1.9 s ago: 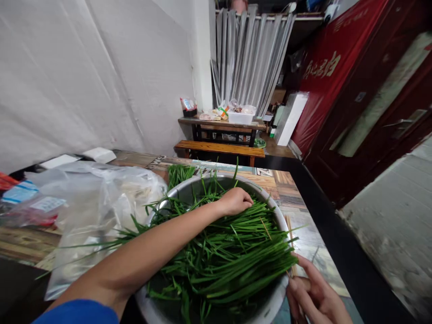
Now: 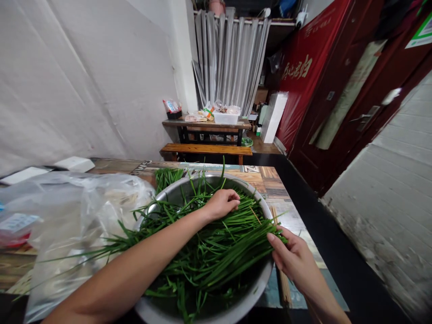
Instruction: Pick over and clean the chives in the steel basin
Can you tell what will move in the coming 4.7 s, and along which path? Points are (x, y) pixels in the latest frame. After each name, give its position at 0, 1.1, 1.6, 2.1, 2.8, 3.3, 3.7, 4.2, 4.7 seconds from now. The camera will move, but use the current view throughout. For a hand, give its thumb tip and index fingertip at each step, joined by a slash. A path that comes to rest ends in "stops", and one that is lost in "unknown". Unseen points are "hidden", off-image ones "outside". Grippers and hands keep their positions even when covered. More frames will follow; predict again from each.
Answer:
left hand: (240, 204)/(241, 204) (247, 208)/(244, 208) (248, 207)/(247, 209) (240, 200)/(241, 202) (249, 206)/(246, 207) (249, 206)/(248, 207) (247, 209)/(251, 209) (249, 205)/(252, 202) (252, 205)/(254, 207)

